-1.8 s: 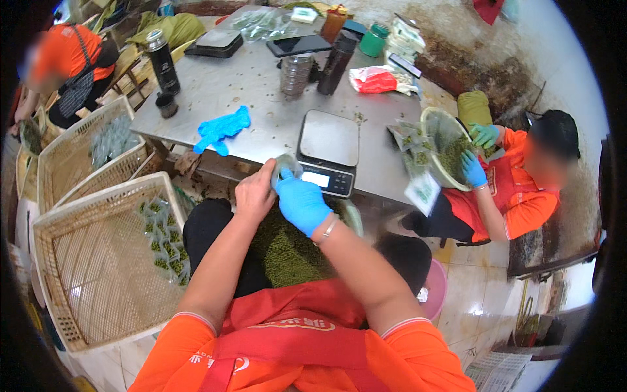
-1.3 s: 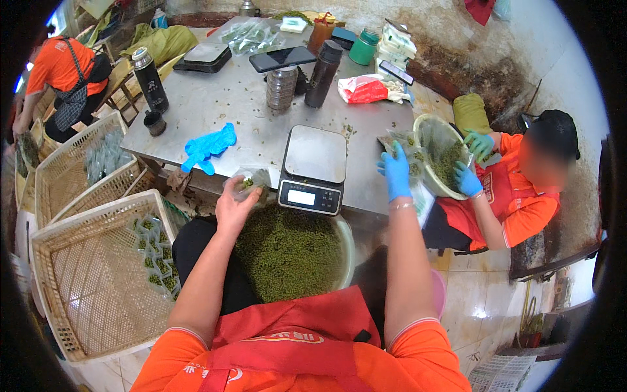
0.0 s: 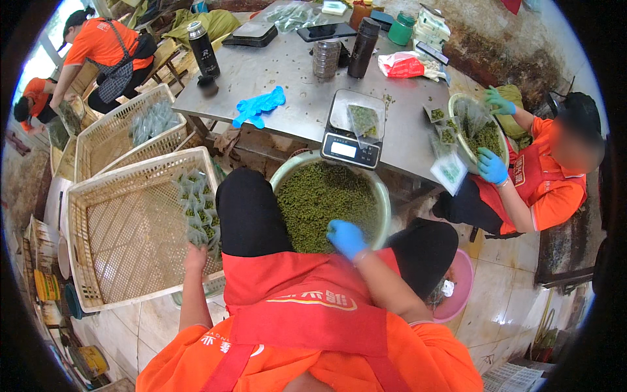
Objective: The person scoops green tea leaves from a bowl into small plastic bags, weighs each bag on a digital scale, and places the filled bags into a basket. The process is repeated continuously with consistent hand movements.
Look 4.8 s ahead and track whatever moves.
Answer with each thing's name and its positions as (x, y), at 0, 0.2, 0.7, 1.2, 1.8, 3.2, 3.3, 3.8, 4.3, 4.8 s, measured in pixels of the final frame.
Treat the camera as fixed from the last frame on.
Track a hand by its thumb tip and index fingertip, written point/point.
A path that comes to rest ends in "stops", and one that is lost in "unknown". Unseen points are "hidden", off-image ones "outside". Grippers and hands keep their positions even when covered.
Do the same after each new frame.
left hand: (204, 245)/(188, 242) (201, 251)/(186, 245) (209, 221)/(192, 204) (308, 197)/(311, 181) (333, 215)/(334, 211) (328, 208)/(329, 204) stops
right hand: (331, 232)/(334, 227) (341, 217)/(341, 215) (366, 155)/(365, 135) (357, 183)/(357, 179) (345, 202)/(342, 196) (343, 205)/(344, 195) (342, 208)/(342, 197) (348, 203)/(350, 200) (372, 188)/(369, 187) (365, 147)/(375, 129)

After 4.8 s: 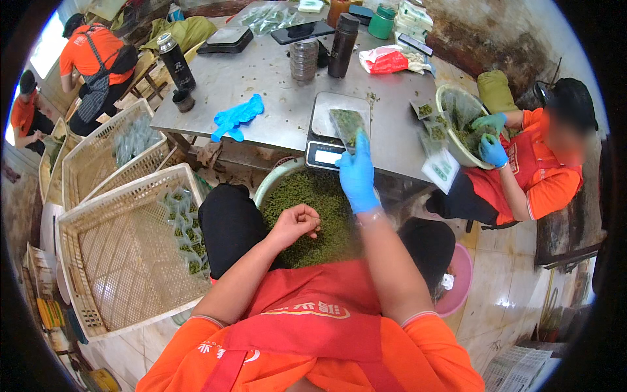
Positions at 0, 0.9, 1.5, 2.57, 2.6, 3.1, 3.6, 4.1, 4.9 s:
small plastic bag of green leaves: (348, 126) (347, 127) (346, 121) (289, 148) (287, 148) (281, 147) (278, 148) (154, 215) (192, 267)
small plastic bag of green leaves: (423, 111) (423, 111) (423, 111) (423, 111) (423, 111) (423, 111) (403, 89) (345, 125) (345, 125)
left hand: (317, 221)/(317, 219) (318, 217)/(317, 207) (283, 165)/(282, 159) (280, 168)/(281, 143) (281, 168)/(281, 143) (285, 159)/(269, 145) (285, 158)/(270, 147) (151, 215)/(151, 206) (202, 276)/(186, 271)
right hand: (349, 153)/(359, 133) (327, 218)/(325, 212) (342, 147)/(342, 135) (292, 173)/(281, 164) (292, 173)/(282, 163) (381, 124)/(382, 109) (411, 103)/(412, 93) (361, 179)/(360, 164) (320, 248)/(322, 240)

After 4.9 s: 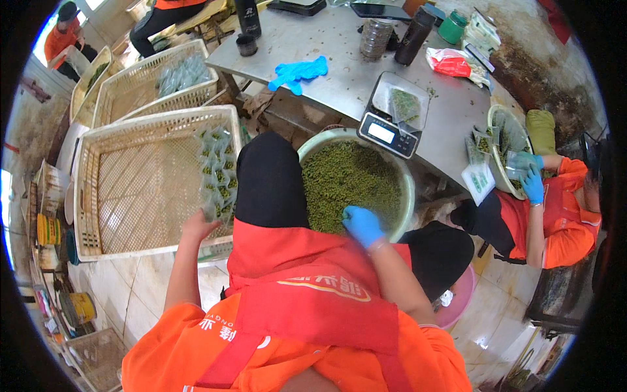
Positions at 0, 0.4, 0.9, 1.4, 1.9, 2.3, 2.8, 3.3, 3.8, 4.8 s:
clump of green leaves: hidden hidden hidden (408, 121) (367, 179) (361, 176) (355, 170) (376, 171) hidden hidden
left hand: (217, 221)/(202, 212) (257, 152)/(255, 141) (340, 176)/(343, 169) (344, 183)/(348, 177) (359, 184)/(364, 175) (354, 174)/(360, 168) (345, 164)/(351, 159) (349, 175)/(351, 172) (349, 175)/(350, 174) (352, 186)/(354, 178)
right hand: (344, 222)/(348, 215) (394, 161)/(399, 142) (398, 147)/(402, 126) (401, 140)/(404, 126) (378, 177)/(380, 173) (374, 181)/(369, 174) (377, 182)/(375, 173) (387, 177)/(386, 172) (396, 132)/(408, 116) (380, 183)/(376, 178)

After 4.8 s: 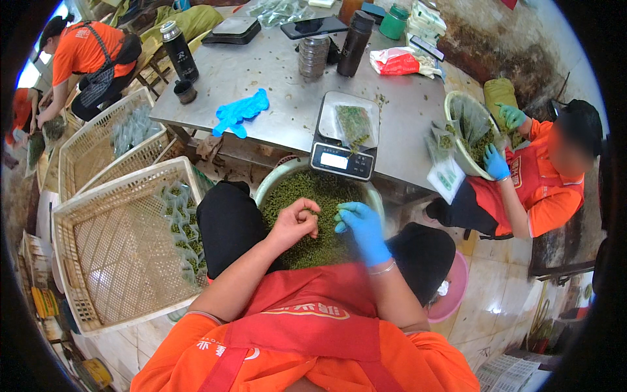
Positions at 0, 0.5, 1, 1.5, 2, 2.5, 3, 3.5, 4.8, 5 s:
small plastic bag of green leaves: (354, 125) (352, 124) (304, 144) (304, 149) (288, 148) (289, 147) (151, 206) (184, 253) (177, 262) (177, 262)
small plastic bag of green leaves: (444, 141) (444, 141) (444, 141) (444, 141) (444, 141) (429, 104) (358, 123) stops
left hand: (316, 220)/(317, 211) (285, 159)/(283, 156) (295, 160)/(285, 138) (293, 166)/(292, 140) (293, 162)/(276, 143) (296, 157)/(279, 141) (151, 208)/(147, 197) (181, 262)/(169, 256) (292, 196)/(295, 189) (294, 200)/(297, 193)
right hand: (344, 210)/(339, 205) (354, 166)/(356, 150) (309, 166)/(308, 152) (306, 172)/(300, 161) (410, 134)/(415, 120) (430, 120)/(434, 104) (379, 187)/(374, 176) (337, 216)/(331, 208) (348, 183)/(355, 162) (355, 159)/(363, 133)

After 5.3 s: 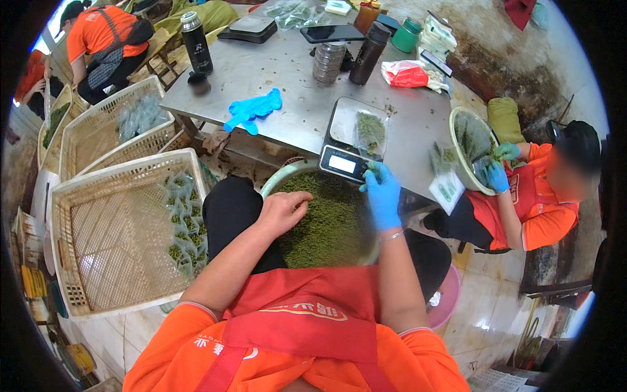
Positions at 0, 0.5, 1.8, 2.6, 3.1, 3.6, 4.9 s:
small plastic bag of green leaves: (369, 132) (369, 132) (369, 132) (369, 132) (369, 132) (369, 132) (301, 154)
left hand: (305, 203)/(309, 197) (307, 209)/(310, 202) (322, 218)/(322, 216) (326, 224)/(324, 223) (324, 219)/(327, 214) (323, 220)/(327, 201) (294, 166)/(290, 140)
right hand: (369, 168)/(368, 162) (366, 165)/(366, 162) (337, 212)/(340, 209) (376, 162)/(372, 156) (351, 205)/(352, 194) (333, 223)/(331, 216) (308, 175)/(305, 165)

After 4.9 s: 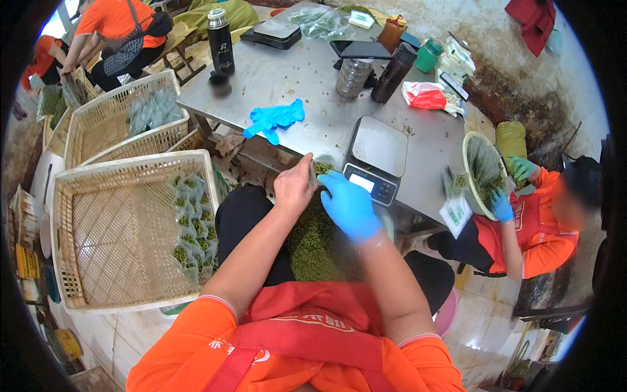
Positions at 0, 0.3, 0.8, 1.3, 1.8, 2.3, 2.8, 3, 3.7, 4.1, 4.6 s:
small plastic bag of green leaves: (321, 170) (328, 166) (315, 165) (231, 156) (151, 189) (174, 187) stops
small plastic bag of green leaves: (458, 182) (458, 182) (460, 183) (377, 154) stops
left hand: (312, 180)/(310, 154) (312, 186)/(315, 157) (320, 174)/(298, 155) (227, 159)/(224, 151) (159, 186)/(152, 194) (163, 184)/(155, 181) (338, 236)/(344, 216) (348, 242)/(349, 238) (338, 234)/(336, 233) (341, 234)/(340, 233) (325, 221)/(321, 216)
right hand: (327, 191)/(324, 180) (322, 188)/(315, 176) (463, 187)/(463, 180) (390, 185)/(392, 167) (374, 235)/(371, 226) (346, 254)/(352, 243) (352, 242)/(352, 236) (366, 233)/(367, 226) (388, 191)/(394, 175) (353, 234)/(352, 219) (362, 245)/(359, 244)

